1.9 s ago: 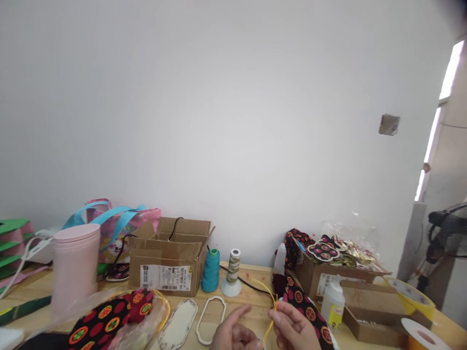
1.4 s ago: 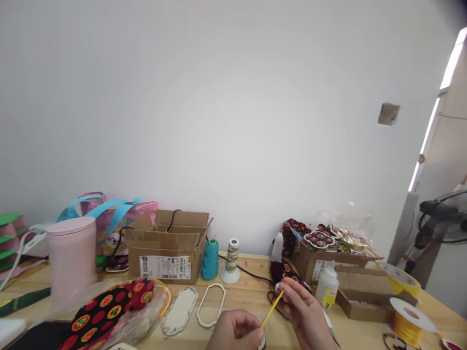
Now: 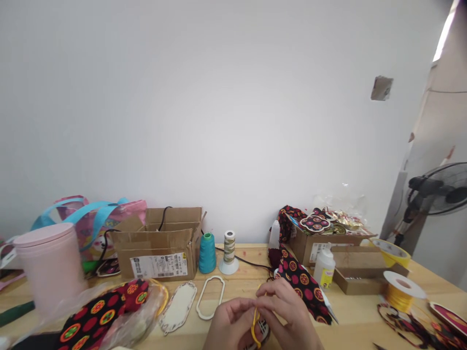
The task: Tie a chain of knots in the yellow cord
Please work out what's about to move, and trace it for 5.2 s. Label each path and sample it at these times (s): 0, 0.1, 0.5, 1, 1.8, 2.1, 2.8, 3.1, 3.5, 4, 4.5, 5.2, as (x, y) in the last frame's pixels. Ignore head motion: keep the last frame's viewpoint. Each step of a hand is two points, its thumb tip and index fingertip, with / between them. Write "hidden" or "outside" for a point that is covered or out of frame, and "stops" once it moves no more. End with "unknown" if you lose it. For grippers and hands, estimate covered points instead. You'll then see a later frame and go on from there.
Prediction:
yellow cord: (255, 317) (255, 317) (259, 316) (252, 299) (257, 305) (257, 301) (258, 305) (263, 308) (264, 306) (264, 307) (264, 306) (264, 312)
small wood and fabric pendant: (260, 331) (259, 330) (258, 330) (256, 313) (252, 331) (255, 331) (259, 332) (262, 337) (262, 330) (261, 330) (260, 330) (264, 334)
left hand: (260, 304)/(263, 307) (256, 300)/(260, 305) (260, 308)/(266, 312) (253, 296)/(255, 299) (257, 301)/(259, 306) (260, 304)/(262, 310) (263, 308)/(265, 324) (267, 315)/(268, 331) (265, 312)/(266, 313) (263, 309)/(264, 317) (268, 312)/(266, 310) (268, 323)/(267, 320)
right hand: (262, 304)/(250, 303) (262, 304)/(251, 304) (261, 305)/(250, 303) (271, 293)/(269, 280) (261, 309)/(257, 317) (260, 310)/(251, 311) (264, 312)/(260, 304) (266, 322)/(264, 304) (266, 306)/(265, 292) (266, 310)/(265, 294) (265, 308)/(265, 292) (266, 317)/(266, 301)

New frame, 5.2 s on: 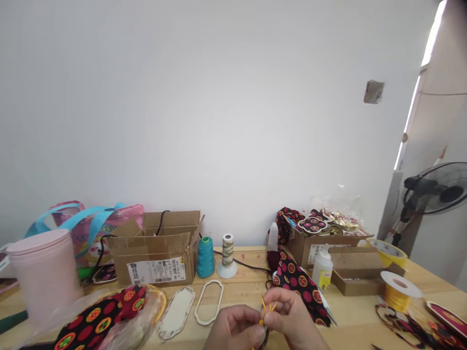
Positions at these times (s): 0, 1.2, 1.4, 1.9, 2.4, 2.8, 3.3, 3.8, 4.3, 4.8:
yellow cord: (263, 316) (251, 300) (254, 303) (256, 303) (256, 303) (256, 305) (259, 310) stops
small wood and fabric pendant: (263, 338) (250, 320) (250, 327) (251, 329) (250, 329) (252, 329) (254, 333) (255, 331) stops
left hand: (266, 327)/(266, 324) (250, 301)/(251, 312) (252, 304)/(256, 311) (259, 306)/(262, 319) (259, 306)/(261, 318) (261, 307)/(263, 327) (264, 313)/(266, 329) (264, 315)/(267, 318) (262, 312)/(265, 329) (263, 314)/(267, 327)
right hand: (265, 320)/(265, 304) (263, 299)/(264, 292) (256, 306)/(254, 307) (261, 307)/(256, 314) (260, 309)/(255, 312) (258, 304)/(259, 299) (264, 311)/(252, 306) (261, 306)/(259, 313) (262, 305)/(259, 311) (263, 303)/(262, 313)

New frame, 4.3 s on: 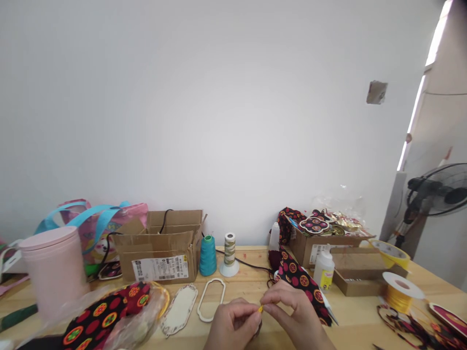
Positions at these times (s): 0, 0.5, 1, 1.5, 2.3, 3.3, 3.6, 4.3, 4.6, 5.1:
yellow cord: (260, 309) (262, 309) (262, 306) (258, 302) (259, 308) (261, 315) (263, 314) (257, 298) stops
small wood and fabric pendant: (258, 327) (257, 326) (257, 326) (251, 323) (251, 329) (243, 326) (243, 328) (248, 317) stops
left hand: (263, 310)/(267, 327) (265, 311)/(268, 325) (265, 308)/(266, 323) (256, 304)/(258, 318) (258, 312)/(260, 328) (265, 318)/(268, 329) (262, 314)/(265, 336) (250, 298)/(249, 325) (251, 297)/(248, 322) (253, 301)/(255, 324)
right hand: (263, 303)/(260, 308) (265, 301)/(264, 310) (267, 299)/(265, 306) (266, 309)/(265, 302) (266, 309)/(262, 313) (264, 308)/(264, 314) (263, 310)/(265, 317) (262, 302)/(260, 324) (262, 302)/(259, 304) (256, 317)/(263, 332)

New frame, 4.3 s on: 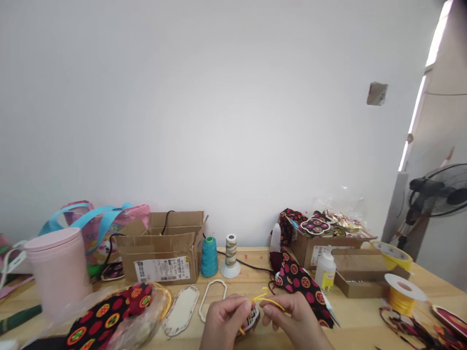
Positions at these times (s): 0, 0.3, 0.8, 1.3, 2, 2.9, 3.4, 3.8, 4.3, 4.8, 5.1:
yellow cord: (258, 299) (258, 298) (257, 301) (273, 328) (255, 307) (266, 315) (256, 303) (258, 306) (260, 310) (266, 316) (262, 311)
small wood and fabric pendant: (250, 318) (250, 319) (248, 316) (246, 339) (236, 319) (246, 329) (237, 320) (238, 322) (242, 326) (246, 330) (242, 325)
left hand: (252, 299)/(251, 326) (253, 299)/(250, 324) (255, 302)/(257, 326) (267, 325)/outside (254, 300)/(257, 320) (262, 314)/(267, 330) (253, 304)/(258, 319) (256, 307)/(262, 320) (260, 311)/(268, 320) (259, 316)/(267, 329) (256, 311)/(263, 316)
right hand: (263, 304)/(262, 326) (264, 303)/(260, 306) (258, 318)/(265, 333) (266, 305)/(266, 314) (260, 312)/(258, 320) (263, 302)/(263, 314) (258, 312)/(257, 324) (263, 307)/(261, 314) (264, 308)/(262, 314) (263, 302)/(263, 315) (259, 306)/(261, 320)

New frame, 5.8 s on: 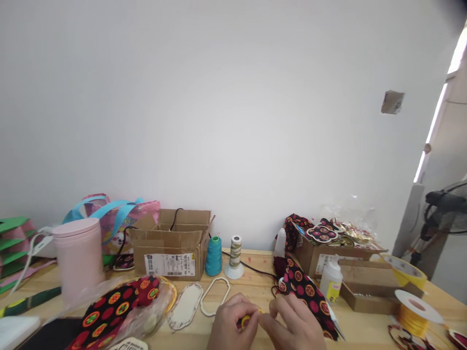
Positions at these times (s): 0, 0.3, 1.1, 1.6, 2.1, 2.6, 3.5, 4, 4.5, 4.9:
yellow cord: (260, 311) (262, 313) (270, 319) (265, 307) (264, 307) (262, 308) (275, 330) (273, 317) (265, 303) (264, 304)
small wood and fabric pendant: (242, 322) (221, 321) hidden hidden (241, 322) (242, 323) hidden hidden (257, 335) (256, 335)
left hand: (258, 309)/(265, 322) (263, 320)/(270, 333) (262, 315)/(269, 319) (259, 307)/(263, 314) (260, 309)/(266, 314) (259, 309)/(264, 316) (269, 327)/(277, 335) (266, 319)/(274, 324) (263, 303)/(265, 313) (261, 307)/(267, 311)
right hand: (267, 313)/(266, 323) (269, 311)/(268, 317) (269, 307)/(273, 325) (263, 312)/(261, 325) (266, 309)/(265, 315) (270, 311)/(267, 317) (275, 321)/(280, 336) (275, 319)/(276, 326) (266, 306)/(264, 317) (266, 307)/(264, 319)

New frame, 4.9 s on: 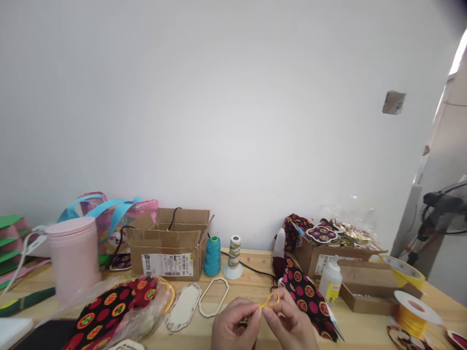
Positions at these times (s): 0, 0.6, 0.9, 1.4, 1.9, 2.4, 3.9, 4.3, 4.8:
yellow cord: (264, 305) (267, 308) (263, 306) (262, 307) (266, 321) (265, 313) (274, 333) (263, 318) (264, 321)
small wood and fabric pendant: (256, 337) (254, 338) (254, 338) (253, 337) (254, 349) (254, 346) outside outside outside
left hand: (261, 308)/(266, 312) (266, 312)/(269, 315) (263, 309)/(263, 312) (260, 307)/(262, 314) (266, 319)/(267, 323) (265, 314)/(265, 317) (275, 342)/outside (264, 320)/(265, 335) (263, 325)/(265, 336)
right hand: (265, 309)/(264, 320) (268, 307)/(268, 321) (267, 308)/(264, 315) (270, 310)/(265, 313) (270, 314)/(266, 321) (271, 313)/(269, 295) (275, 326)/(276, 338) (272, 309)/(272, 306) (273, 322)/(268, 325)

